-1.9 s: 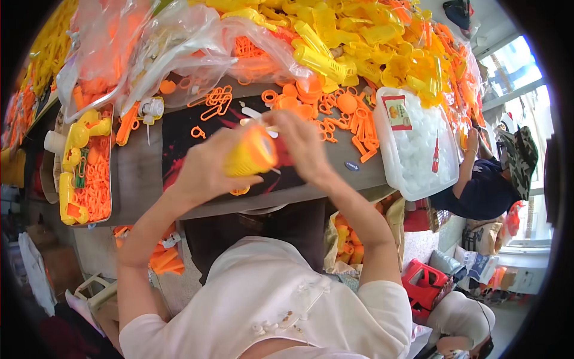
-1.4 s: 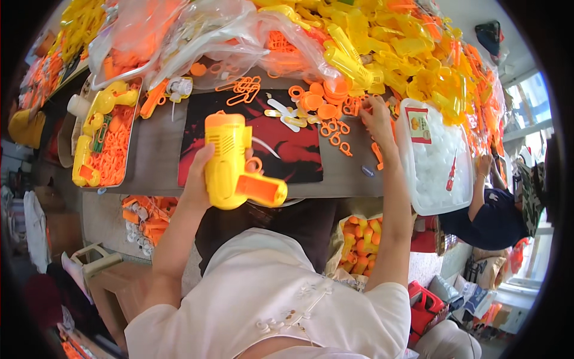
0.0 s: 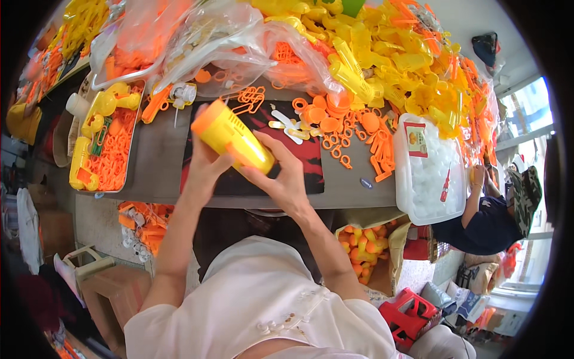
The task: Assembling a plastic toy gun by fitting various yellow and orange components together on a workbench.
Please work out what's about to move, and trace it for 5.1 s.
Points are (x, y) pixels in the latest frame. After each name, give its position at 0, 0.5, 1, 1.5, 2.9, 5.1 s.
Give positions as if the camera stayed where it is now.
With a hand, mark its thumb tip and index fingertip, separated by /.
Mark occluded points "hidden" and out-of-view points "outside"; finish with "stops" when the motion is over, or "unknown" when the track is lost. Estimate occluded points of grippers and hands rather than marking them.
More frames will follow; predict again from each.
yellow toy gun: (233, 139) (251, 157) (270, 158) (281, 166) (274, 152) (201, 170)
round orange cap: hidden hidden (336, 125) (294, 163) (270, 135) hidden
small orange ring: hidden hidden hidden hidden (297, 104) (274, 99)
left hand: (235, 154)/(207, 113) (250, 175)/(243, 139) (272, 180)/(264, 141) (280, 180)/(288, 141) (280, 167)/(263, 122) (200, 161)/(180, 132)
right hand: (243, 169)/(257, 134) (369, 123)/(378, 112) (332, 139)/(342, 118) (305, 163)/(304, 143) (320, 140)/(321, 132) (273, 108)/(277, 102)

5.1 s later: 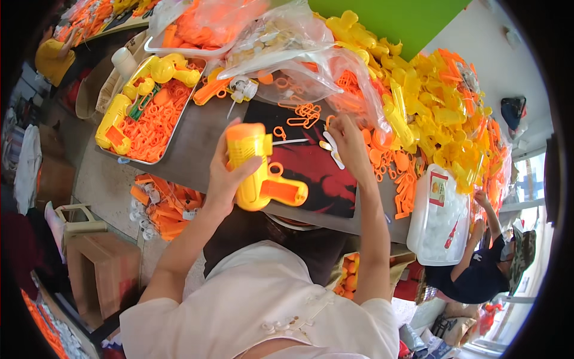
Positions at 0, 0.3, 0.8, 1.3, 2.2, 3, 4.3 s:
yellow toy gun: (255, 169) (295, 159) (310, 182) (319, 171) (289, 171) (303, 181) (319, 178)
small orange ring: (331, 121) (333, 159) (336, 171) hidden hidden hidden hidden
left hand: (260, 161)/(241, 124) (310, 169)/(295, 113) (320, 175)/(319, 144) (334, 183)/(322, 128) (279, 178)/(285, 151) (304, 188)/(308, 160) (312, 172)/(314, 159)
right hand: (328, 129)/(332, 125) (328, 167)/(338, 151) (344, 170)/(341, 174) (337, 173)/(344, 161) (316, 136)/(317, 131) (318, 173)/(321, 173) (347, 126)/(346, 125)

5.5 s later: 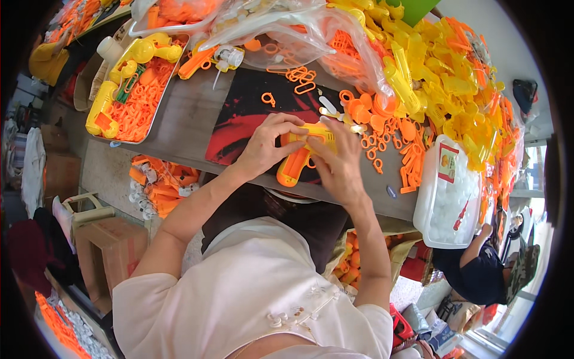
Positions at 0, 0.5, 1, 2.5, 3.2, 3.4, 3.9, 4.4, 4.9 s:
yellow toy gun: (303, 147) (311, 148) (309, 148) (309, 151) (275, 135) (276, 140) (291, 137) (290, 143) (294, 138)
left hand: (302, 146)/(303, 132) (301, 148)/(304, 134) (300, 150)/(314, 140) (297, 153)/(303, 144) (270, 154)/(271, 105) (271, 152)/(279, 114) (284, 139)/(292, 114) (288, 124)/(289, 117) (290, 134)/(286, 117)
right hand: (317, 156)/(314, 141) (320, 141)/(322, 125) (322, 155)/(323, 135) (320, 147)/(324, 133) (305, 112)/(301, 95) (311, 92)/(309, 83) (313, 99)/(315, 93) (295, 129)/(296, 124) (334, 109)/(336, 105)

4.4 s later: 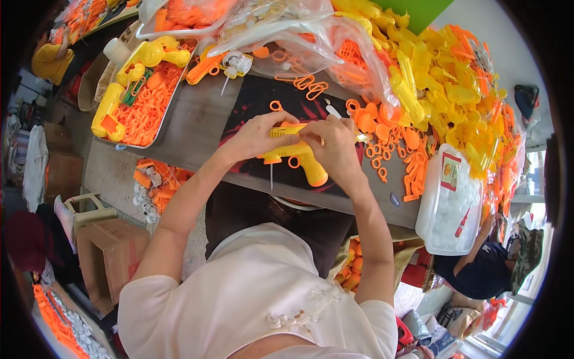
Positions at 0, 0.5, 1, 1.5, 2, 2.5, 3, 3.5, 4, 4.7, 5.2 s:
yellow toy gun: (296, 150) (300, 145) (303, 150) (303, 150) (303, 150) (312, 146) (314, 148) (314, 148) stops
small sticker strip: hidden (333, 118) (332, 116) (334, 124) (334, 127) (348, 141) (344, 142) (319, 141) (313, 140) (318, 141) (313, 144)
left hand: (295, 131)/(295, 124) (296, 141)/(292, 124) (323, 114)/(321, 99) (332, 119)/(335, 104) (333, 138)/(345, 115) (303, 148)/(307, 128) (308, 146)/(307, 132) (309, 146)/(306, 134) (308, 147)/(305, 134) (309, 148)/(311, 139) (304, 153)/(313, 147)
right hand: (302, 136)/(302, 131) (340, 116)/(341, 112) (337, 120)/(333, 121) (340, 135)/(339, 132) (337, 137)/(339, 132) (361, 145)/(362, 148) (354, 147)/(356, 152) (332, 143)/(337, 148) (332, 154)/(326, 142) (337, 152)/(331, 137) (322, 147)/(325, 130)

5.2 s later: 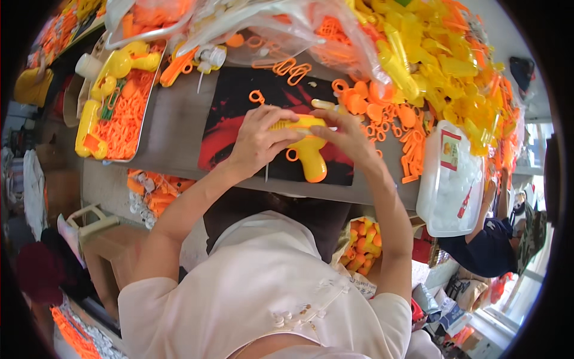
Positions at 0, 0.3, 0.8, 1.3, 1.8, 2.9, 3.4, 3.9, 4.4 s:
yellow toy gun: (303, 138) (285, 179) (370, 256) hidden hidden hidden hidden hidden hidden
yellow toy gun: (121, 64) (121, 64) (121, 64) (121, 64) (129, 59) (265, 132) (288, 129) stops
left hand: (292, 142)/(300, 134) (276, 190)/(292, 150) (323, 236)/(339, 217) (297, 186)/(308, 167) (121, 54)/(112, 48) (244, 128)/(251, 108) (286, 133)/(293, 110) (301, 132)/(305, 101) (295, 141)/(301, 104)
right hand: (311, 133)/(313, 113) (285, 197)/(306, 165) (376, 262)/(385, 258) (323, 151)/(324, 140) (311, 149)/(310, 139) (385, 166)/(385, 162) (287, 195)/(290, 182) (266, 167)/(268, 161) (275, 164)/(271, 160)

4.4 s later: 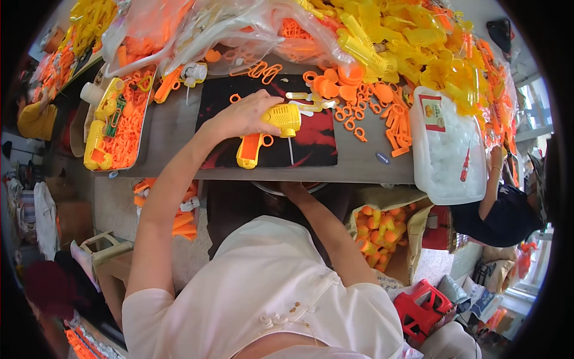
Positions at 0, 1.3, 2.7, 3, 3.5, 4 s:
yellow toy gun: (271, 124) (245, 107) (262, 114) (259, 111) (288, 113) (290, 109)
handful of orange nozzle rings: hidden (384, 125) (376, 96) stops
orange nozzle ring: hidden hidden (305, 137) (301, 136) (307, 102) (309, 99)
left hand: (276, 135)/(279, 103) (256, 122)/(246, 82) (268, 136)/(263, 91) (266, 135)/(263, 88) (290, 135)/(294, 95) (294, 132)/(296, 95)
right hand: (272, 172)/(269, 169) (356, 160)/(359, 135) (311, 137)/(316, 118) (306, 148)/(305, 120) (312, 119)/(307, 88) (311, 107)/(309, 85)

